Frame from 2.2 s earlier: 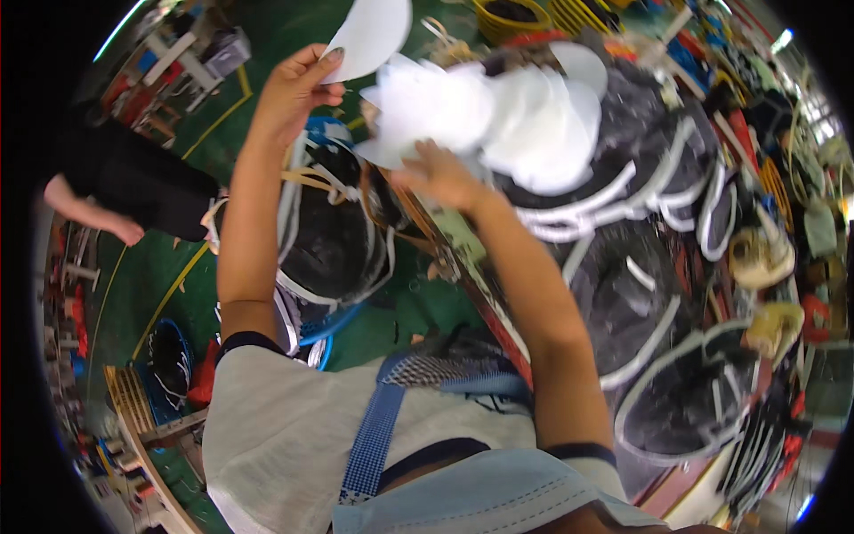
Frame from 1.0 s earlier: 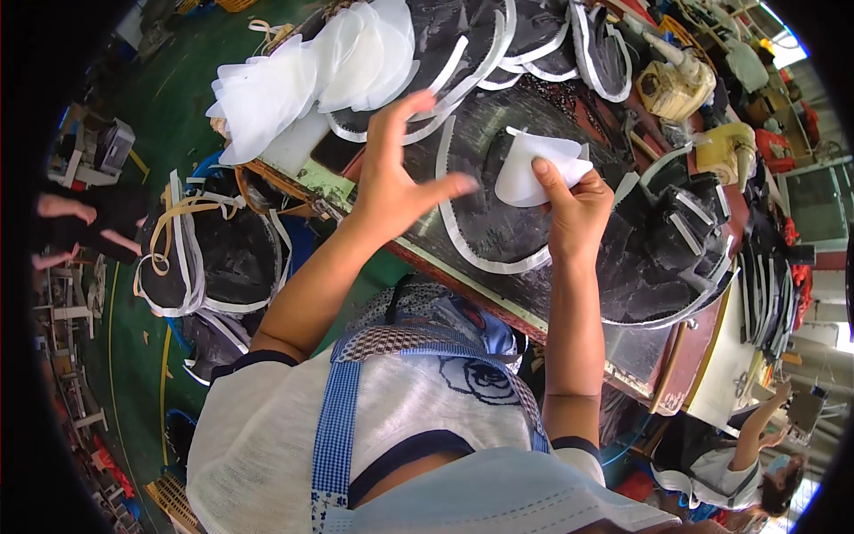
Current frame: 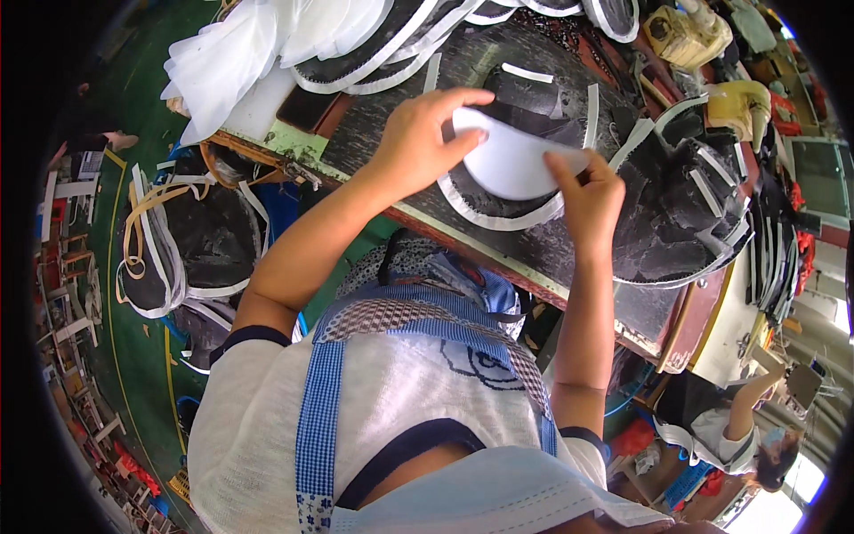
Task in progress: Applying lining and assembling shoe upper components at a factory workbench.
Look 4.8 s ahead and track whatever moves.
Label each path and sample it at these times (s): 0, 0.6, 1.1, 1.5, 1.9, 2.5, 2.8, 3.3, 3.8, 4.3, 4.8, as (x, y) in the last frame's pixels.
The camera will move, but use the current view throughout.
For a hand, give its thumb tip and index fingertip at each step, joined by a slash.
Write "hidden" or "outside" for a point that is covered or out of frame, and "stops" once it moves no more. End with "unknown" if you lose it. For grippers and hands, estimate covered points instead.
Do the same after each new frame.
white crescent toe stiffener: (512, 162) (487, 186) (491, 243) (491, 243) (491, 243) (491, 243) hidden hidden hidden hidden hidden
black shoe upper with grey lining: (520, 131) (527, 144) (517, 154) (513, 182) (488, 177) (495, 184) (508, 203) (510, 200) (498, 189) (554, 429) hidden
black shoe upper with grey lining: (678, 214) (678, 214) (678, 214) (678, 214) (678, 214) (678, 214) (678, 214) (678, 214) (678, 214) (678, 214) (653, 237)
left hand: (479, 138)/(487, 102) (506, 116)/(477, 81) (511, 100)/(475, 77) (524, 107)/(523, 96) (502, 112)/(496, 86) (502, 108)/(511, 84) (468, 126)/(491, 120) (468, 167)/(489, 125) (456, 225)/(473, 167) (642, 208)/(688, 184) (655, 202)/(667, 196)
right hand: (551, 154)/(559, 164) (522, 192)/(527, 180) (546, 100)/(558, 63) (550, 157)/(565, 104) (500, 172)/(489, 147) (521, 169)/(515, 139) (612, 169)/(574, 172) (568, 223)/(591, 200) (495, 144)/(528, 106) (599, 420)/(612, 417) (658, 361)/(668, 350)

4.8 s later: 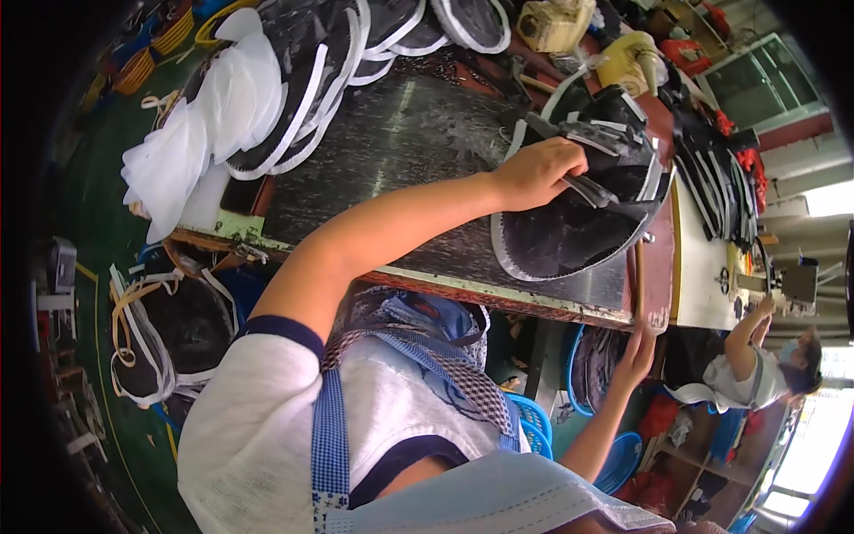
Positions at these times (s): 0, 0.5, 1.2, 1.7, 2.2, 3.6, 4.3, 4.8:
white crescent toe stiffener: hidden hidden (174, 196) (396, 206) (400, 229) (400, 229) hidden hidden
black shoe upper with grey lining: (574, 214) (460, 166) (405, 182) (390, 172) (390, 172) (427, 213) (456, 243) (447, 245)
left hand: (567, 183)/(573, 172) (446, 112)/(439, 81) (180, 170)/(167, 141) (369, 224)/(373, 194) (366, 192)/(359, 157) (429, 152)/(428, 135) (411, 191)/(430, 174) (408, 205)/(428, 178)
right hand: (634, 331)/(641, 319) (635, 171)/(625, 159) (391, 246)/(391, 191) (418, 203)/(429, 166) (448, 222)/(446, 201) (449, 213)/(441, 181) (534, 205)/(515, 210) (495, 266)/(520, 243)

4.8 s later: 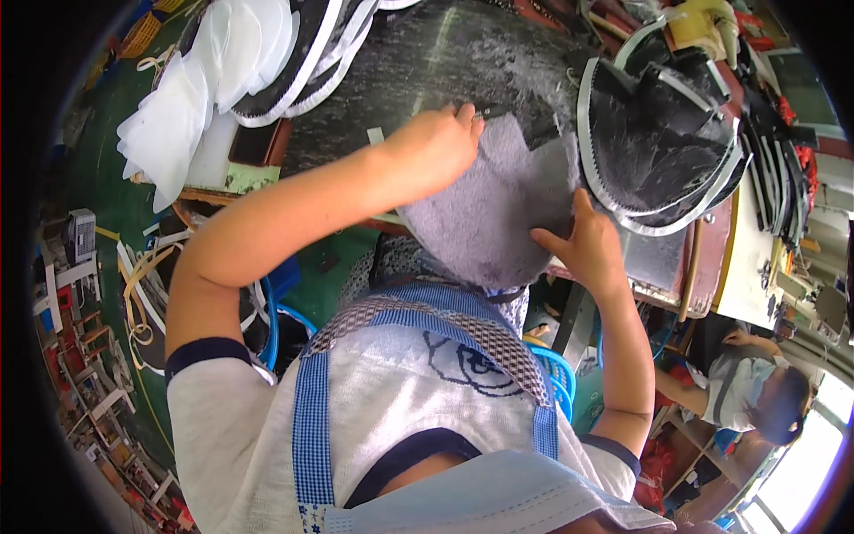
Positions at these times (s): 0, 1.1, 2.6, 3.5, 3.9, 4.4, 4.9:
black shoe upper with grey lining: (491, 203) (479, 180) (529, 301) hidden hidden hidden hidden
black shoe upper with grey lining: (660, 147) (660, 147) (660, 147) (627, 137) (557, 177) (480, 109) (493, 127)
left hand: (443, 151)/(468, 119) (477, 135)/(475, 115) (534, 249)/(529, 223) (625, 91)/(642, 71) (567, 88)/(562, 20) (184, 174)/(162, 178) (177, 178)/(175, 181)
right hand: (543, 227)/(573, 203) (516, 127)/(519, 126) (554, 234)/(562, 220) (624, 329)/(649, 317) (623, 112)/(668, 78) (450, 155)/(444, 113) (438, 175)/(434, 134)

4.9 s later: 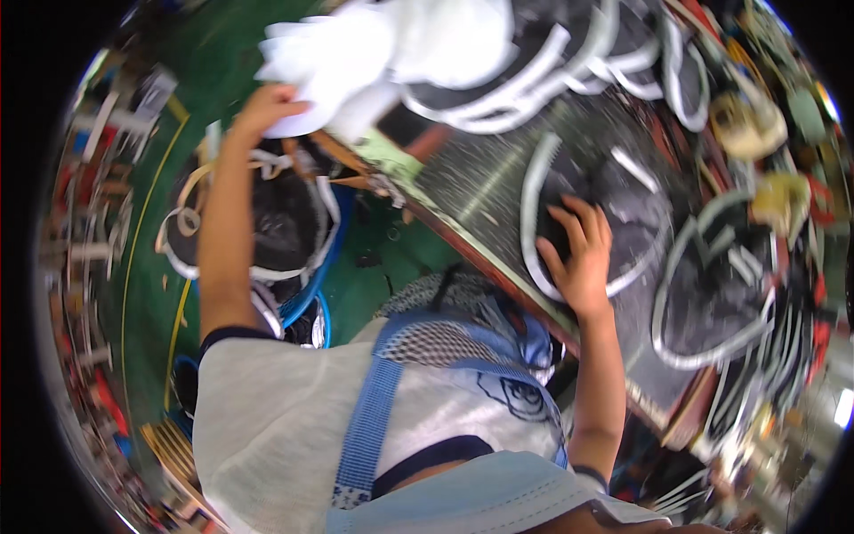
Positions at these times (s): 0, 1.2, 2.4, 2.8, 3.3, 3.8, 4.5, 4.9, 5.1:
white crescent toe stiffener: (300, 115) (589, 300) (589, 300) (589, 300) hidden hidden hidden hidden hidden
black shoe upper with grey lining: (598, 224) (581, 225) (554, 254) (577, 267) (562, 274) (552, 285) (571, 451) hidden hidden
black shoe upper with grey lining: (714, 294) (714, 294) (714, 294) (714, 294) (714, 294) (714, 294) (714, 294) (690, 330) (665, 334)
left hand: (300, 108)/(293, 110) (595, 187)/(573, 171) (591, 186)/(597, 170) (565, 193)/(589, 193) (550, 207)/(586, 193) (552, 251)/(573, 218) (708, 275)/(738, 246) (678, 292)/(695, 298) (695, 299)/(727, 296)
right hand: (544, 244)/(559, 210) (636, 214)/(661, 202) (588, 256)/(600, 225) (600, 260)/(616, 230) (596, 310)/(613, 292) (558, 261)/(599, 206) (617, 462)/(625, 459) (692, 413)/(698, 388) (739, 337)/(735, 317)

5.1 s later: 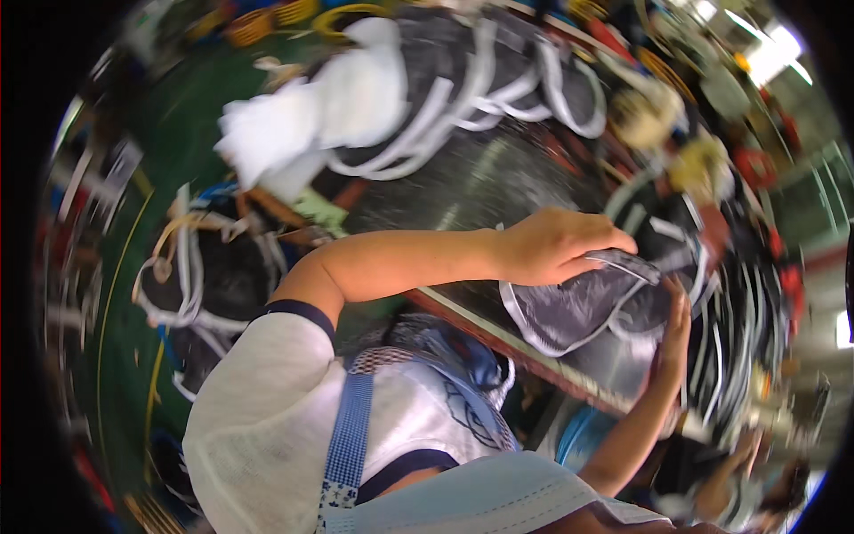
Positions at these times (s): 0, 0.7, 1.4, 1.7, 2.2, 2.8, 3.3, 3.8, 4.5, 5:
white crescent toe stiffener: hidden hidden (245, 170) (391, 207) (472, 276) (475, 281) (483, 286) (470, 313) stops
black shoe upper with grey lining: (571, 300) (486, 224) (488, 232) (483, 237) (483, 237) (483, 237) (483, 237) (483, 237) (469, 255) (469, 261)
left hand: (597, 264)/(625, 246) (235, 163)/(223, 135) (246, 164)/(242, 162) (339, 183)/(343, 175) (433, 251)/(440, 253) (444, 285)/(455, 273) (468, 274)/(477, 264) (473, 204)/(454, 188) (493, 209)/(486, 205) (491, 206)/(491, 187)
right hand: (680, 295)/(671, 281) (446, 295)/(461, 239) (452, 297)/(466, 244) (571, 230)/(531, 186) (496, 273)/(506, 258) (520, 277)/(524, 267) (517, 283)/(520, 275) (576, 366)/(584, 359) (492, 260)/(488, 227) (482, 260)/(478, 230)

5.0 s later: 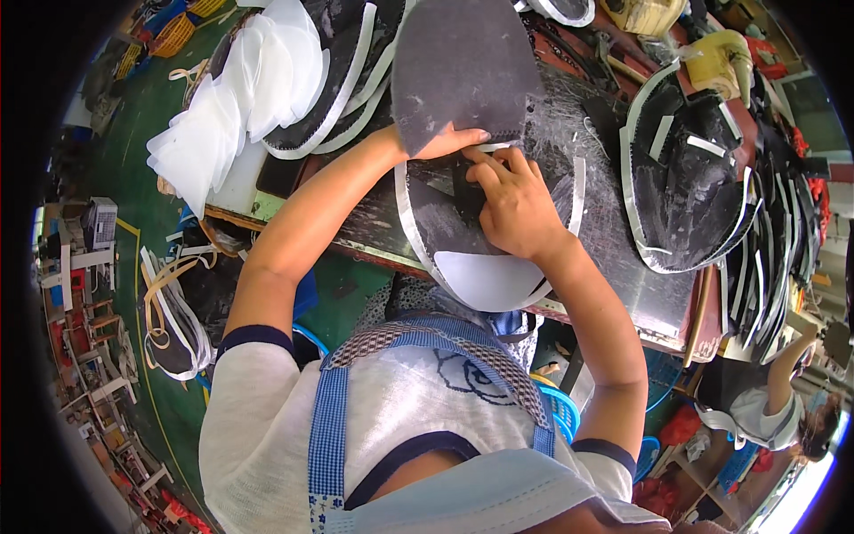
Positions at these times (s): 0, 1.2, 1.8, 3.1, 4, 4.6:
black shoe upper with grey lining: (474, 214) (502, 240) (490, 242) (486, 288) (516, 281) hidden
black shoe upper with grey lining: (687, 180) (687, 180) (687, 180) (687, 180) (687, 180) (702, 253)
left hand: (490, 137)/(486, 111) (468, 182)/(498, 158) (467, 216)/(489, 174) (515, 290)/(505, 264) (525, 238)/(537, 209) (688, 219)/(700, 202)
right hand: (489, 207)/(478, 172) (546, 257)/(558, 237) (505, 213)/(512, 177) (528, 257)/(533, 252) (546, 265)/(575, 233) (624, 433)/(634, 437)

